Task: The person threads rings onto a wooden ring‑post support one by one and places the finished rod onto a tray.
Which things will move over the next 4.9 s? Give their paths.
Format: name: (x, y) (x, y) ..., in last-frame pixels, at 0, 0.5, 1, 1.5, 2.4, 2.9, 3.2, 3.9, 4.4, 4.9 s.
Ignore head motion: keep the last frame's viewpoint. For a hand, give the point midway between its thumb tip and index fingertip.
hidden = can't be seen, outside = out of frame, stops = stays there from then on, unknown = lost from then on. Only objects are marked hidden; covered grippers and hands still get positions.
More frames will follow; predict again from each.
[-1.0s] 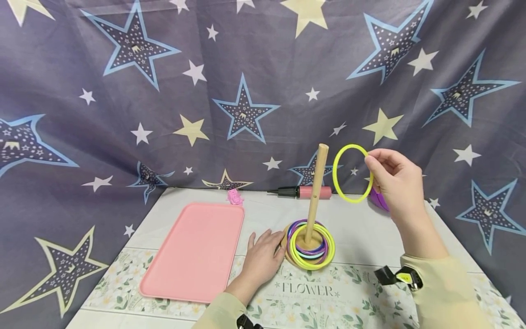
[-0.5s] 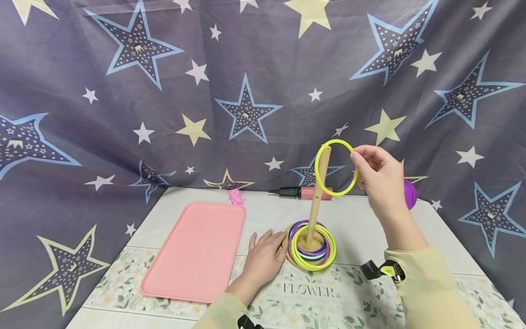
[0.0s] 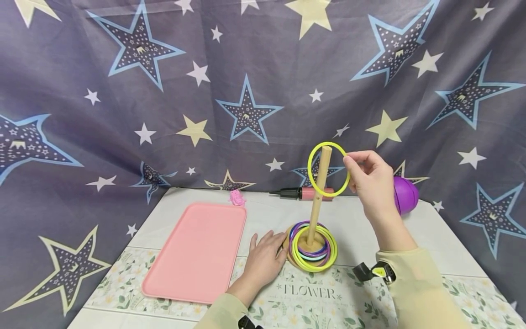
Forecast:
yellow plastic ring: (329, 169) (320, 177) (320, 189) (319, 201) (318, 224) (317, 236) (315, 241) stops
right hand: (339, 158) (333, 167) (330, 178) (328, 190) (326, 212) (324, 222) (324, 224) (323, 228) (322, 226) (322, 212)

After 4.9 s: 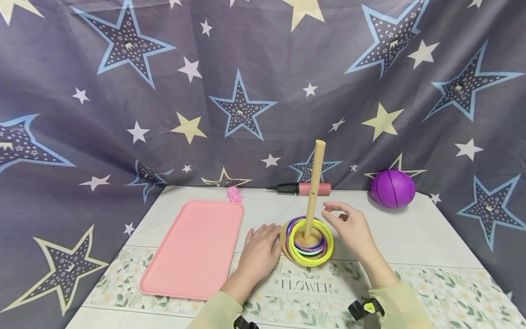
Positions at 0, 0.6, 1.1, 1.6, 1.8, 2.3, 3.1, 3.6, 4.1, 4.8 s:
yellow plastic ring: (311, 240) (311, 240) (311, 240) (311, 240) (311, 240) (311, 240) (307, 237) (289, 231) (263, 235) (229, 236)
wooden ring post with stacked colored rings: (311, 207) (311, 207) (311, 207) (311, 207) (311, 207) (311, 208) (308, 203) (289, 194) (262, 198) (224, 202)
left hand: (274, 233) (239, 228) (198, 222) (165, 226) (159, 230) (157, 240) (156, 244) stops
right hand: (317, 208) (308, 202) (303, 202) (302, 202) (302, 202) (302, 202) (297, 197) (278, 190) (251, 192) (213, 196)

